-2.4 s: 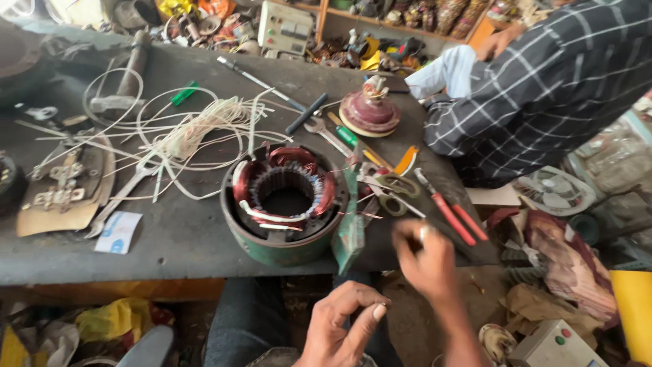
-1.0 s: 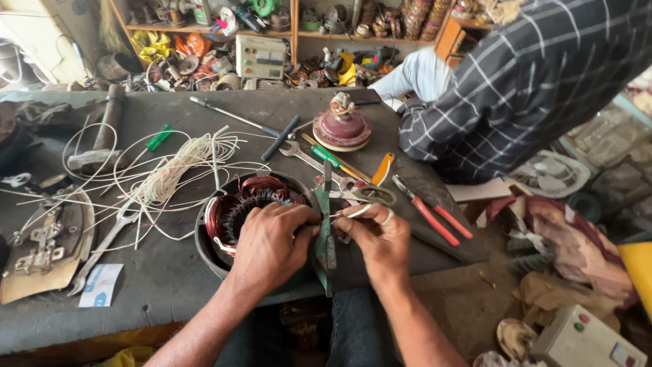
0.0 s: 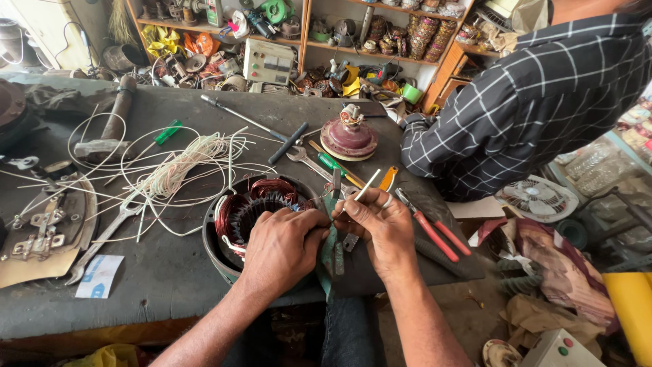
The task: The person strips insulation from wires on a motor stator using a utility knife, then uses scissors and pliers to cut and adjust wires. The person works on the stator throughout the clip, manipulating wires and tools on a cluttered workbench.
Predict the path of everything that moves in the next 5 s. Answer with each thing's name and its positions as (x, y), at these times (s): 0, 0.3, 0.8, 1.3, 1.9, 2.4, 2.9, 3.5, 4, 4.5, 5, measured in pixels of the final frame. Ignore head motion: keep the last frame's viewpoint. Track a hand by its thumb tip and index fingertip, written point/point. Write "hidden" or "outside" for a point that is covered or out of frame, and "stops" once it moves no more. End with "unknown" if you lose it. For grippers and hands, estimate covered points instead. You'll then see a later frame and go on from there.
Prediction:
motor stator in green housing: (263, 222) (263, 222) (263, 222) (263, 222) (263, 222) (263, 222) (263, 222) (263, 222) (263, 222) (267, 233) (255, 270)
short white insulation sleeve: (368, 185) (367, 186) (351, 204) (335, 222) (323, 230) (294, 251) (284, 254) (272, 256) (277, 254) (308, 231) (308, 231)
left hand: (325, 232)/(321, 225) (326, 232)/(322, 225) (319, 230)/(316, 224) (275, 222)/(268, 200) (300, 231)/(307, 217) (284, 233)/(291, 218) (246, 273)/(249, 244) (253, 269)/(254, 253) (253, 273)/(263, 252) (198, 167)/(240, 173) (129, 236)/(204, 210)
right hand: (351, 203)/(351, 199) (350, 205)/(353, 203) (332, 217)/(337, 218) (327, 226)/(330, 225) (339, 227)/(337, 224) (279, 273)/(281, 267) (300, 269)/(302, 253) (285, 262)/(292, 259) (278, 272)/(292, 248) (329, 262)/(340, 231) (330, 302)/(324, 274)

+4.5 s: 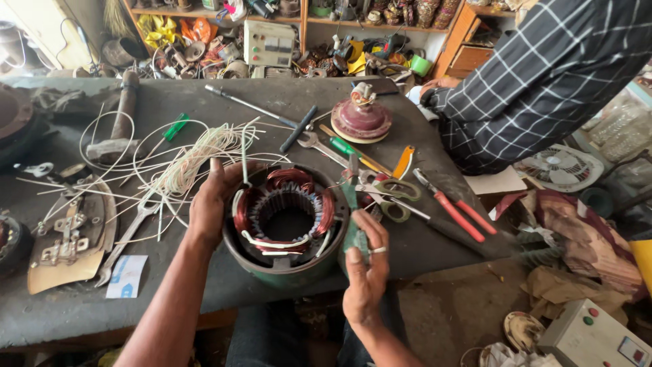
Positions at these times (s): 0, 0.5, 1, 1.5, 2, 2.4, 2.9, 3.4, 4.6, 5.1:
motor stator in green housing: (286, 224) (277, 264) (277, 239) (277, 229) stops
green-handled scissors: (379, 192) (379, 192) (379, 192) (379, 192) (379, 192) (379, 192) (403, 205) hidden (242, 337) (189, 330)
long white insulation sleeve: (175, 215) (175, 215) (175, 215) (175, 215) (175, 215) (175, 215) (175, 215) (208, 217) (180, 249) (175, 257)
left hand: (211, 160)/(253, 163) (150, 238)/(220, 204) (168, 219)/(214, 206) (188, 249)/(185, 235) (177, 265)/(160, 260) (171, 266)/(156, 269) (146, 282)/(133, 275) (195, 234)/(197, 216) (100, 277)/(104, 258) (137, 283)/(130, 273)
right hand: (352, 251)/(360, 217) (356, 291)/(347, 262) (360, 237)/(346, 220) (430, 186)/(431, 177) (444, 206)/(449, 198) (425, 190)/(427, 182) (410, 210)/(418, 193) (417, 224)/(429, 210) outside/(252, 364) outside/(206, 348)

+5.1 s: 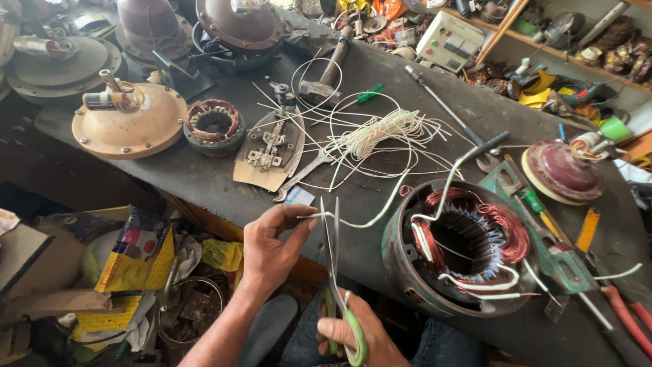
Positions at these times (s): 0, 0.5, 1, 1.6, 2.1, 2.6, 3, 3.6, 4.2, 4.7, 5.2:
green-handled scissors: (334, 285) (334, 275) (334, 277) (320, 284) (640, 320) (592, 283) stops
long white insulation sleeve: (369, 223) (374, 202) (383, 200) (364, 197) stops
short white insulation sleeve: hidden hidden hidden (297, 191) (375, 245) outside outside outside (546, 357) (538, 353) (511, 339)
left hand: (314, 221)/(312, 210) (323, 229)/(318, 209) (329, 226)/(329, 220) (301, 193)/(304, 188) (360, 265)/(365, 244) outside/(484, 353) outside outside (492, 329)/(513, 318) (483, 323)/(497, 310) (483, 324)/(493, 310)
right hand: (327, 321)/(321, 302) (328, 301)/(321, 301) (327, 306)/(321, 301) (320, 321)/(318, 316) (612, 353)/outside outside outside outside (528, 353)/(533, 346) (523, 350)/(528, 344) (492, 339)/(502, 334)

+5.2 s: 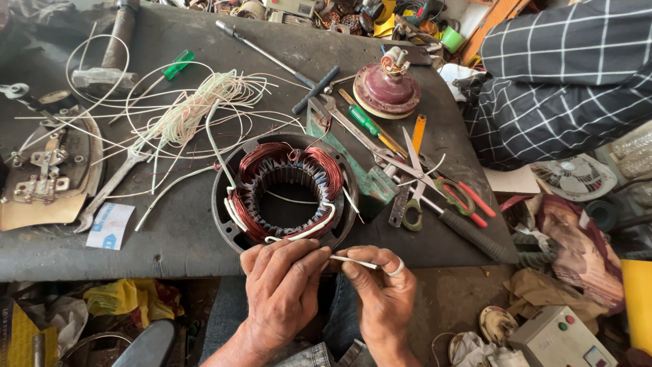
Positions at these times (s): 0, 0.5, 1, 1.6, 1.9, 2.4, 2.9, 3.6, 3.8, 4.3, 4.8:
short white insulation sleeve: (354, 261) (355, 265) (347, 257) (335, 253) (331, 255) (323, 254) (323, 254) hidden hidden hidden hidden
left hand: (325, 261)/(325, 246) (320, 260)/(322, 252) (320, 256)/(307, 254) (315, 263)/(288, 259) (312, 263)/(281, 264) (301, 270)/(276, 253) (347, 217)/(363, 203) (341, 266)/(345, 250) (346, 241)/(346, 226) (339, 238)/(339, 225) (337, 237)/(337, 223)
right hand: (348, 266)/(354, 258) (350, 269)/(350, 261) (333, 256)/(337, 252) (324, 253)/(327, 246) (321, 259)/(326, 247) (329, 267)/(329, 248) (359, 221)/(369, 213) (362, 235)/(354, 228) (360, 238)/(356, 226) (353, 224)/(351, 224) (362, 234)/(362, 228)

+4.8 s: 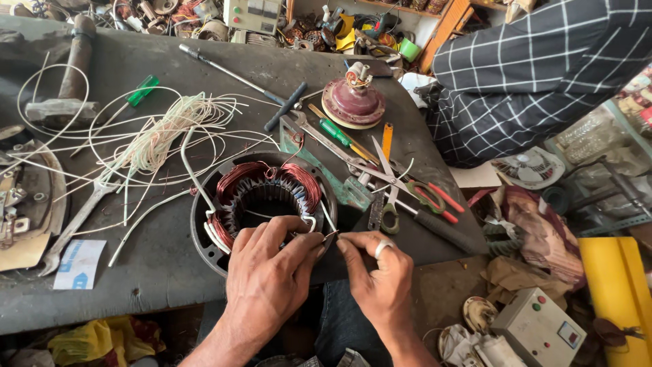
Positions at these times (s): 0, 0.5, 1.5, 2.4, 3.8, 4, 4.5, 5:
right hand: (343, 242)/(342, 237) (336, 246)/(337, 234) (336, 247)/(335, 240) (339, 230)/(336, 233) (330, 224)/(330, 220) (343, 225)/(340, 214) (332, 230)/(327, 237) (444, 217)/(438, 194)

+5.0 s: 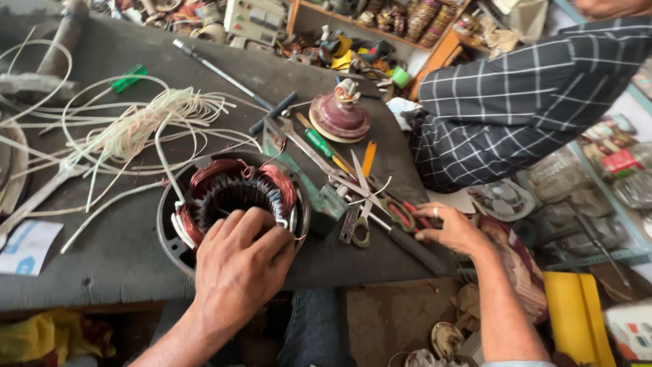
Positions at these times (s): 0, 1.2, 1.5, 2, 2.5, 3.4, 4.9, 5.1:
red-handled pliers: (410, 213) (356, 263) (356, 265) (376, 250) (349, 276) (361, 246) (363, 254) (372, 249)
right hand: (417, 237)/(414, 214) (380, 291)/(363, 269) (383, 297)/(390, 285) (388, 261)/(385, 258) (371, 296)/(375, 283) (372, 253)/(377, 247) (378, 283)/(386, 271) (384, 248)/(400, 252)

